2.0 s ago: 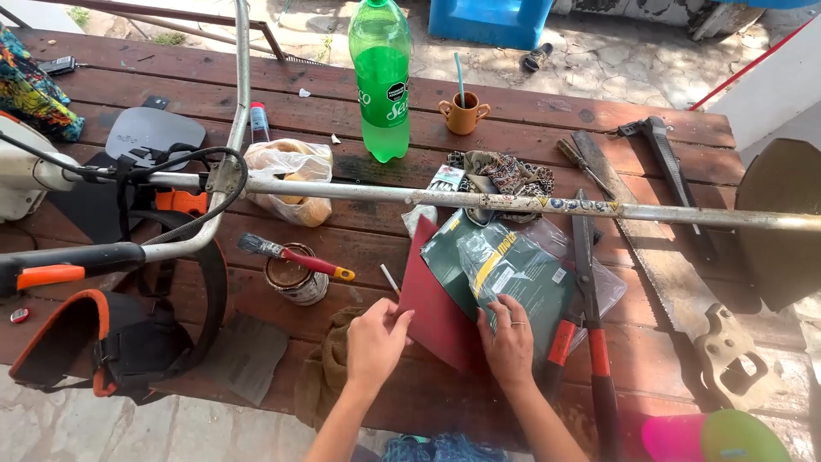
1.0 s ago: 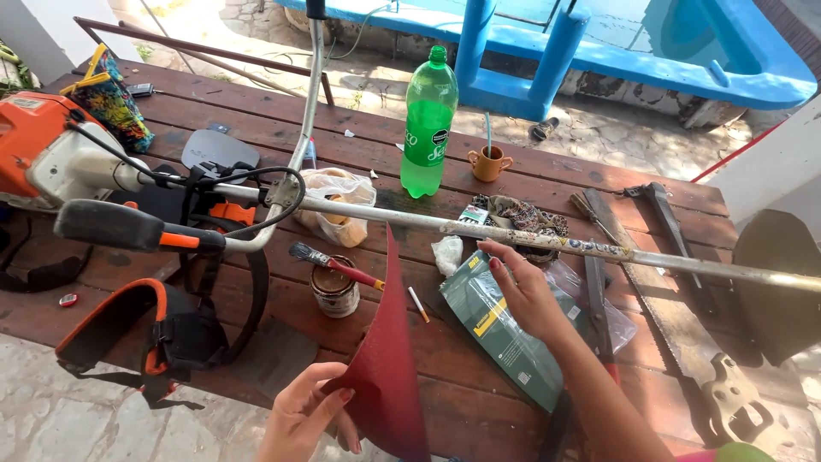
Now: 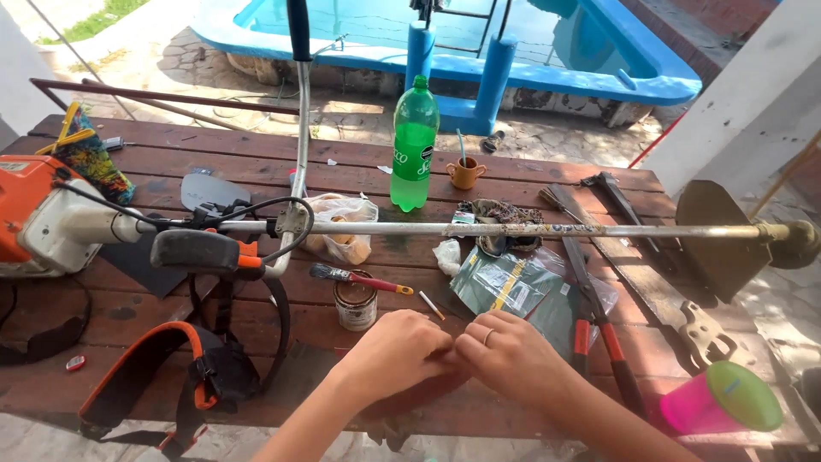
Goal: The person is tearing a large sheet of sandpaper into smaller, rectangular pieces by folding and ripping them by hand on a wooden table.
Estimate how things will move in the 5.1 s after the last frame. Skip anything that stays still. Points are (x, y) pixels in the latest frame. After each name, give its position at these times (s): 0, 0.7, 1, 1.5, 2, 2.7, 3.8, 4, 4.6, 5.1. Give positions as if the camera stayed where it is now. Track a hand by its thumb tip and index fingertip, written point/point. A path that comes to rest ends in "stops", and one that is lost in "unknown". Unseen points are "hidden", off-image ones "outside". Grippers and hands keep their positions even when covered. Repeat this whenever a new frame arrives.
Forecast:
red sandpaper sheet with brown printed back: (430, 382) (505, 390) (494, 381) (529, 371) (552, 353) (565, 379) (490, 375) (482, 376) (475, 372) (485, 370)
left hand: (453, 357)/(426, 358) (508, 341)/(508, 336) (517, 324)/(519, 318) (525, 316)/(516, 322) (528, 323)/(517, 311) (514, 317)/(507, 317) (490, 339)/(482, 324) (473, 344)/(456, 323) (441, 317)/(431, 302) (462, 341)/(465, 333)
right hand: (456, 341)/(468, 345) (524, 326)/(517, 343) (536, 313)/(525, 327) (540, 301)/(541, 323) (541, 289)/(538, 309) (536, 293)/(531, 293) (503, 333)/(505, 309) (487, 345)/(499, 322) (471, 335)/(482, 314) (518, 384)/(531, 317)

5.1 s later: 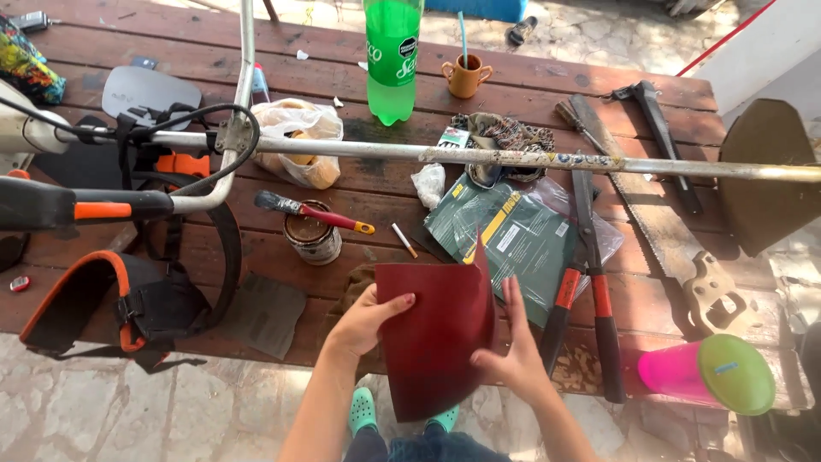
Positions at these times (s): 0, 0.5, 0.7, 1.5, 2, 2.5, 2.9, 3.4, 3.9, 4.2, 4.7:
red sandpaper sheet with brown printed back: (439, 334) (496, 321) (487, 331) (490, 350) (477, 357) (472, 361) (461, 363) (463, 364) (455, 336) (471, 331) (493, 314)
left hand: (418, 300)/(426, 288) (452, 309)/(451, 285) (444, 318)/(442, 301) (443, 336)/(445, 323) (429, 339)/(429, 330) (432, 336)/(433, 328) (417, 334)/(416, 327) (412, 329)/(411, 322) (405, 319)/(401, 308) (418, 313)/(412, 302) (446, 313)/(436, 299)
right hand: (469, 360)/(507, 278) (500, 349)/(514, 316) (510, 350)/(519, 319) (522, 348)/(524, 325) (529, 335)/(531, 307) (546, 312)/(538, 294) (557, 296)/(550, 309) (526, 313)/(512, 317) (509, 355)/(491, 336) (525, 366)/(508, 343) (551, 379)/(537, 370)

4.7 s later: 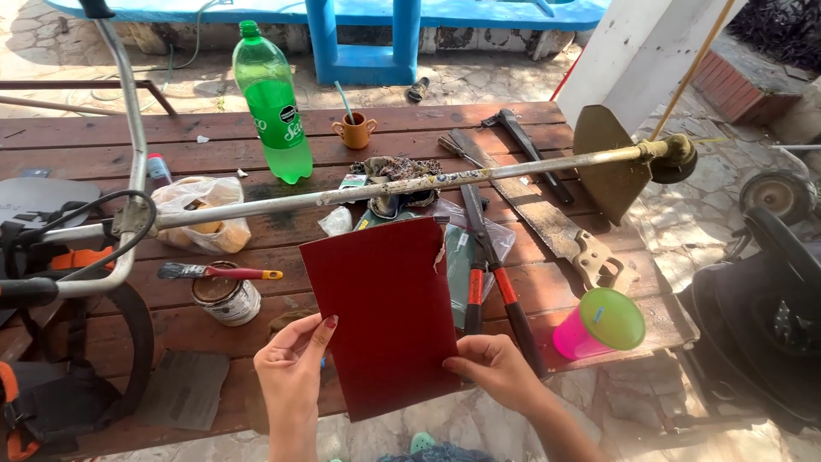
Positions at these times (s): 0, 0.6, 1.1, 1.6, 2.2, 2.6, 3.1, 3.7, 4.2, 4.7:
red sandpaper sheet with brown printed back: (382, 316) (502, 316) (622, 428) outside outside outside outside outside outside outside
left hand: (335, 325)/(327, 316) (456, 301)/(458, 297) (574, 383)/(573, 380) outside/(714, 458) outside outside outside (598, 427)/(605, 422) outside outside
right hand: (446, 359)/(436, 356) (543, 408)/(535, 396) outside outside outside outside outside outside outside outside

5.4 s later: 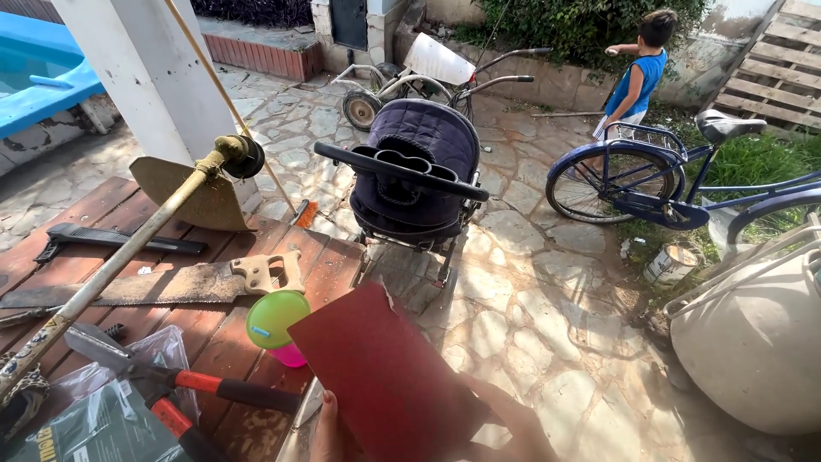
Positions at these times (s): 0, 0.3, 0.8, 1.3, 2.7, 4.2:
red sandpaper sheet with brown printed back: (382, 379) (387, 389) (465, 349) (440, 380) (425, 364) (438, 379)
left hand: (330, 389)/(357, 365) (344, 381)/(385, 350) (373, 415)/(350, 358) (377, 379)/(363, 349) (386, 406)/(379, 374) (383, 431)/(391, 396)
right hand: (447, 435)/(461, 381) (474, 395)/(463, 380) (540, 347)/(529, 336) (511, 353)/(516, 317) (491, 407)/(493, 345) (493, 425)/(499, 371)

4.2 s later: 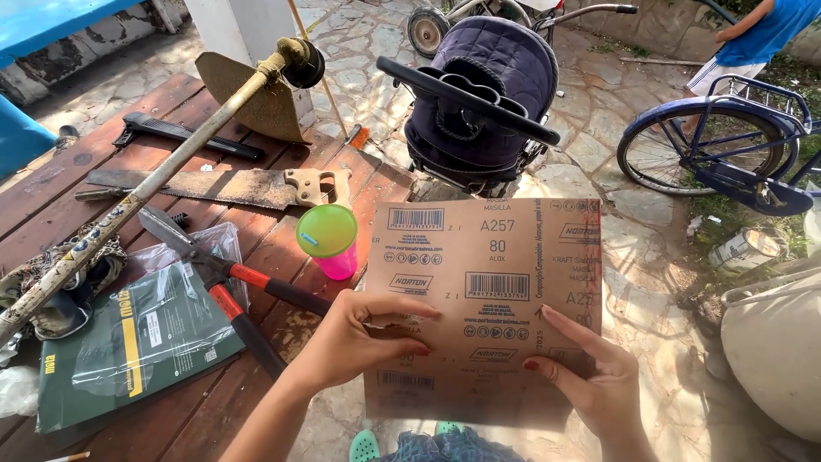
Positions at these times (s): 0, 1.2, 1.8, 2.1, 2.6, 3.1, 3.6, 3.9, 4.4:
red sandpaper sheet with brown printed back: (485, 312) (486, 350) (493, 362) (490, 355) (493, 375) (495, 390) (450, 353) (455, 348) (477, 374)
left hand: (425, 350)/(437, 318) (482, 362)/(481, 319) (482, 356)/(470, 345) (471, 353)/(467, 363) (464, 343)/(453, 356) (485, 327)/(476, 342) (430, 280)/(438, 293) (444, 301)/(457, 303) (456, 326)/(479, 317)
right hand: (531, 366)/(547, 317) (519, 358)/(528, 323) (517, 349)/(517, 324) (520, 349)/(519, 334) (559, 333)/(559, 276) (532, 311)/(526, 293) (540, 313)/(525, 283) (530, 303)/(524, 278) (502, 306)/(507, 305)

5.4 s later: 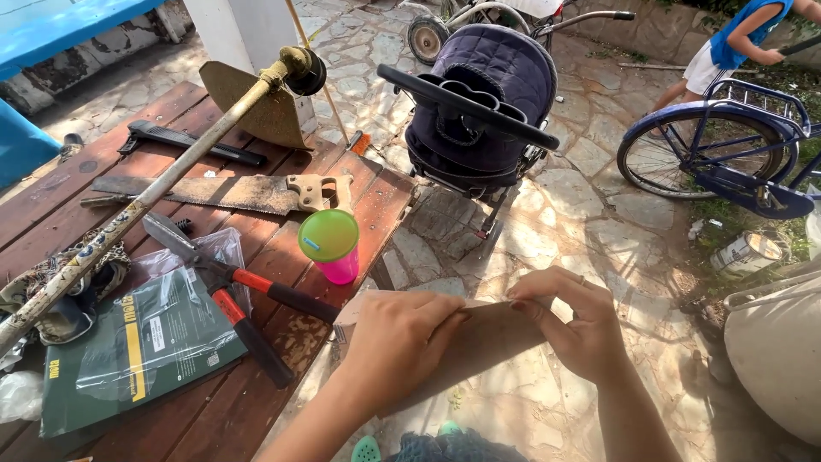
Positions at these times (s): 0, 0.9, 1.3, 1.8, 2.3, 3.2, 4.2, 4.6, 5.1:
red sandpaper sheet with brown printed back: (468, 344) (443, 370) (438, 356) (465, 314) (439, 337) (447, 325) (424, 358) (406, 341) (425, 353)
left hand: (459, 315)/(456, 314) (398, 359)/(382, 340) (421, 341)/(426, 336) (397, 314)/(388, 288) (370, 306)/(356, 277) (407, 335)/(414, 332) (426, 358)/(409, 353) (387, 340)/(377, 341) (412, 347)/(396, 355)
right hand: (516, 308)/(514, 305) (535, 327)/(521, 324) (487, 340)/(479, 323) (516, 294)/(512, 291) (496, 312)/(481, 305) (494, 296)/(503, 279) (447, 309)/(444, 308) (459, 339)/(445, 318) (481, 326)/(467, 311)

